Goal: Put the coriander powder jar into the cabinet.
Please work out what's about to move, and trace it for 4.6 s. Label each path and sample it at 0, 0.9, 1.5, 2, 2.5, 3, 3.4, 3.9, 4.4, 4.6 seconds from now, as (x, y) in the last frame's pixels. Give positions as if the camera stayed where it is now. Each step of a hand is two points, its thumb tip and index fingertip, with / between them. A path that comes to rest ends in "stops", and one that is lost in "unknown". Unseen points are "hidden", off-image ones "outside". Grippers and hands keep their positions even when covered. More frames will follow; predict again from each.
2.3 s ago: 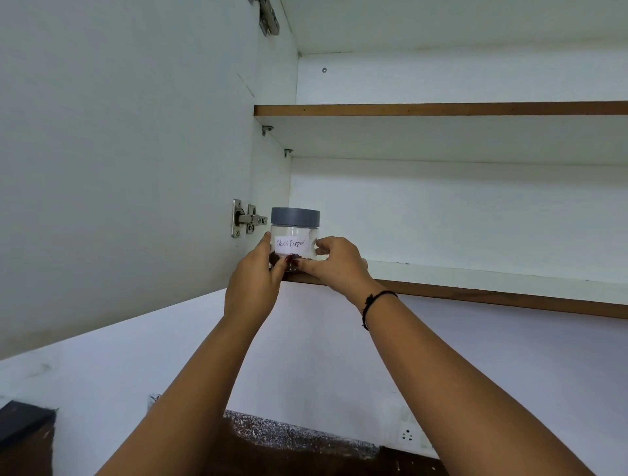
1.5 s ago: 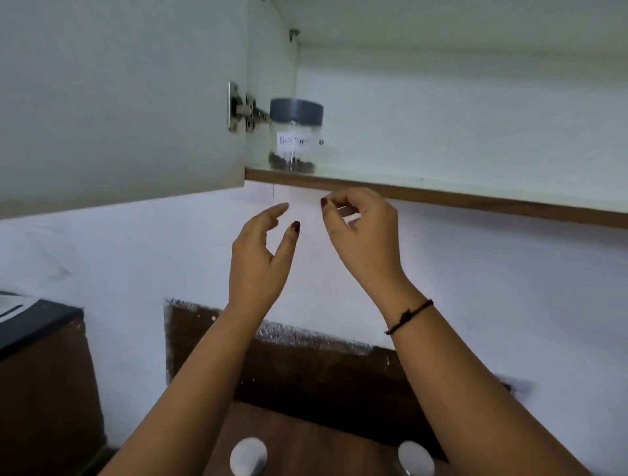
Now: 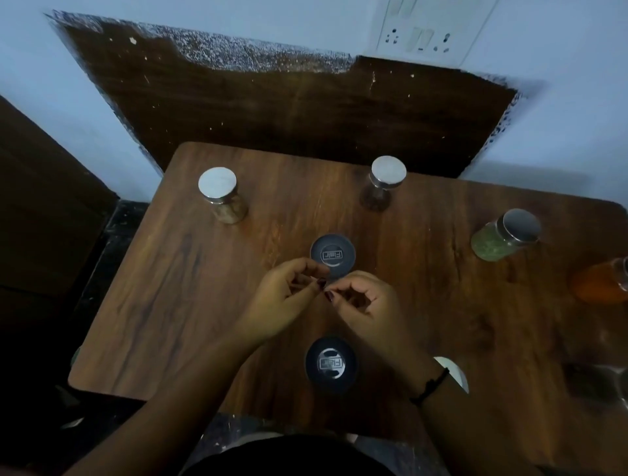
coriander powder jar with grey lid: (331, 365) (335, 370) (341, 310) (364, 271) (387, 269) (361, 182) (334, 166) (352, 146) (380, 160) (380, 180)
left hand: (315, 283)/(329, 270) (346, 397)/(330, 340) (336, 313)/(313, 257) (329, 220)/(317, 180) (310, 177)/(341, 178) (272, 137)/(361, 163) (243, 111)/(345, 124) (272, 86)/(318, 116) (269, 131)/(366, 155) (283, 135)/(380, 149)
right hand: (333, 292)/(326, 289) (341, 339)/(337, 330) (380, 271)/(368, 252) (390, 299)/(365, 229) (357, 304)/(358, 222) (412, 228)/(359, 165) (398, 193)/(382, 175) (320, 203)/(385, 119) (385, 191)/(367, 152) (400, 203)/(374, 178)

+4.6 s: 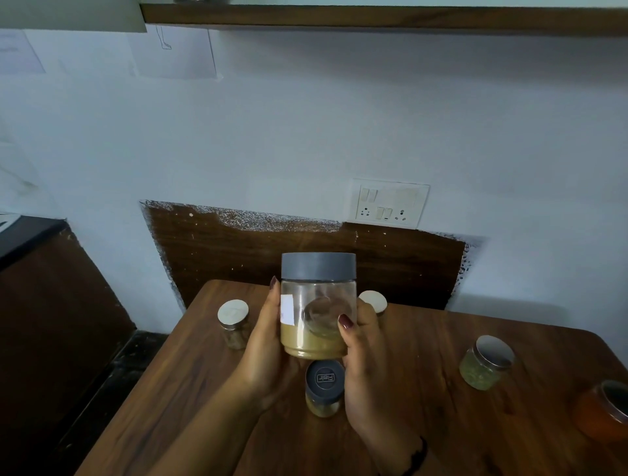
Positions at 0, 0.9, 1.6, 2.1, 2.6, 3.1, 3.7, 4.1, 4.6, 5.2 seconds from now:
coriander powder jar with grey lid: (318, 305) (317, 288) (300, 209) outside outside outside outside stops
left hand: (280, 282)/(334, 289) (292, 276)/(306, 271) (290, 251)/(271, 202) (237, 20)/outside outside outside outside outside outside (287, 101)/(306, 117)
right hand: (339, 319)/(326, 305) (304, 327)/(334, 273) (285, 249)/(317, 198) (247, 30)/outside outside outside outside outside outside (326, 109)/(316, 124)

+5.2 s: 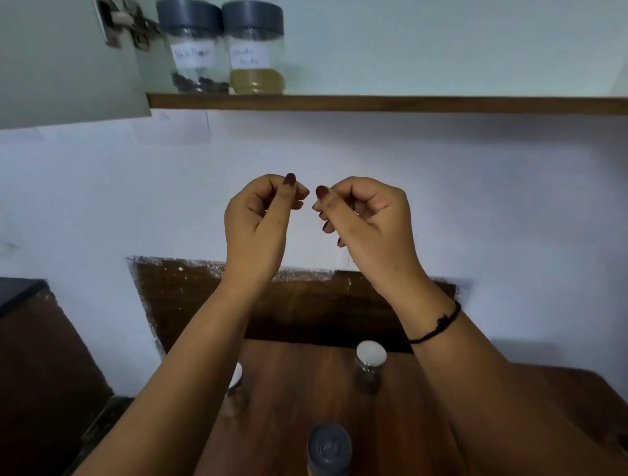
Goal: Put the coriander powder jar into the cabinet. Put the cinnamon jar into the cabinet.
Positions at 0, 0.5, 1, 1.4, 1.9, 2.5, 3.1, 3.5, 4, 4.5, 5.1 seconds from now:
cinnamon jar with steel lid: hidden outside outside outside outside outside outside outside outside outside (448, 448)
left hand: (286, 179)/(303, 192) (321, 275)/(340, 286) (358, 371)/(374, 380) (408, 446)/(422, 463) outside outside outside outside outside/(416, 462) (403, 435)/(430, 441) (388, 401)/(432, 403)
right hand: (324, 188)/(315, 201) (373, 284)/(368, 299) (411, 381)/(404, 390) (437, 460)/(427, 466) outside outside outside outside outside outside/(471, 468) outside/(472, 440)

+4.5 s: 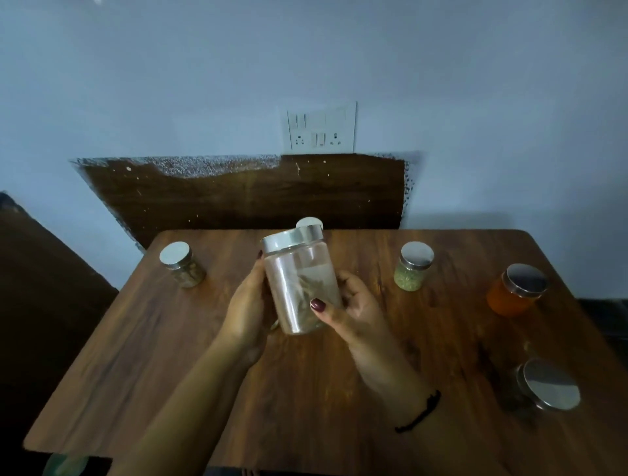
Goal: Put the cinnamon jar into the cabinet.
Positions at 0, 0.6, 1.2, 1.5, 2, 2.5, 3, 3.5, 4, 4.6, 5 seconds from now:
cinnamon jar with steel lid: (302, 280) (292, 256) (303, 232) (312, 210) (305, 197) (312, 199) (321, 210) (301, 206) (237, 124) outside outside
left hand: (267, 257)/(298, 263) (251, 230)/(306, 236) (265, 195)/(307, 203) (253, 181)/(304, 196) (259, 179)/(317, 191) (279, 164)/(316, 177) (270, 190)/(317, 193) (258, 167)/(302, 177) (196, 105)/(242, 118) outside outside
right hand: (312, 311)/(320, 274) (314, 270)/(320, 253) (290, 254)/(327, 210) (314, 230)/(340, 189) (332, 210)/(342, 192) (310, 229)/(346, 179) (307, 255)/(342, 202) (293, 253)/(321, 200) (231, 174)/(258, 121) outside outside

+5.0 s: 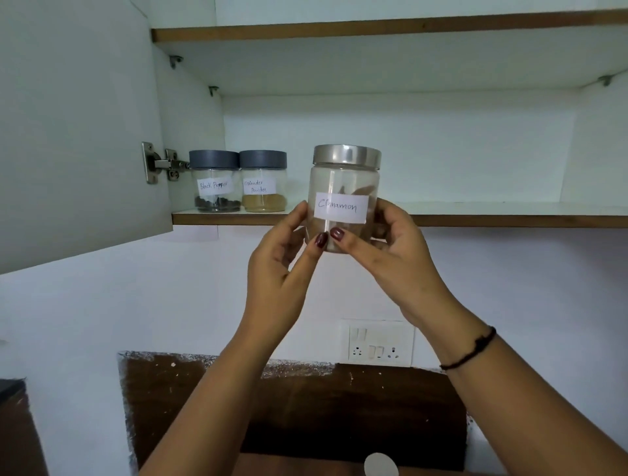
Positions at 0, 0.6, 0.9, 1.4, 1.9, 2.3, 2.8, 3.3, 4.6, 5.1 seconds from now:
cinnamon jar with steel lid: (342, 198) (324, 177) (319, 179) (315, 178) (313, 179) stops
left hand: (321, 234)/(302, 199) (306, 204)/(296, 175) (305, 205)/(294, 179) (299, 207)/(295, 195) (297, 208)/(295, 197) (297, 210)/(297, 203) (296, 210)/(299, 205) (297, 209)/(299, 205) (291, 222)/(295, 216) (270, 305)/(280, 299)
right hand: (332, 230)/(351, 199) (315, 200)/(329, 174) (313, 201)/(330, 176) (308, 197)/(342, 181) (308, 197)/(333, 202) (308, 198)/(326, 207) (301, 199)/(336, 192) (301, 204)/(317, 190) (310, 212)/(315, 223) (295, 312)/(294, 313)

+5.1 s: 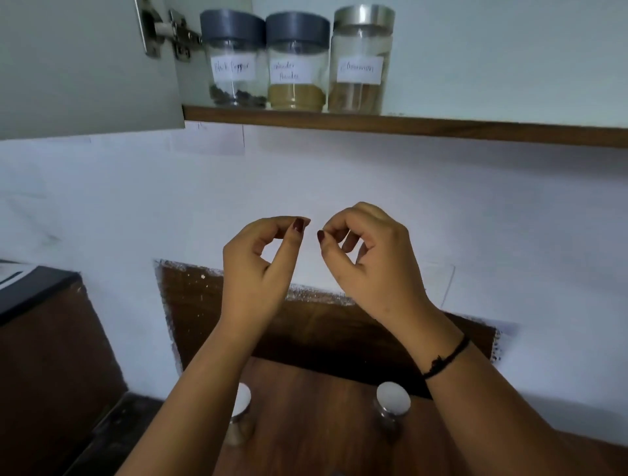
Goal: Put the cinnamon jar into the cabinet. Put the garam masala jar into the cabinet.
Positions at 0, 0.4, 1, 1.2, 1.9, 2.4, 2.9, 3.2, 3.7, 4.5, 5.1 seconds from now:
garam masala jar with grey lid and spoon inside: hidden outside outside outside outside outside (336, 440) (360, 456) (372, 446) (381, 451) (386, 436)
left hand: (293, 223)/(305, 218) (303, 308)/(310, 305) (312, 412)/(322, 422) (312, 440)/(320, 459) outside outside/(323, 458) (330, 449)/(326, 406) (351, 466)/(347, 409) (318, 398)/(359, 411) (337, 394)/(364, 393) (316, 388)/(356, 402)
right hand: (323, 235)/(322, 237) (337, 318)/(337, 320) (340, 427)/(340, 428) (337, 459)/(336, 439) outside/(347, 460) outside/(356, 461) outside/(358, 441) outside/(371, 433) (399, 473)/(384, 432) (381, 450)/(399, 409) (397, 449)/(392, 406)

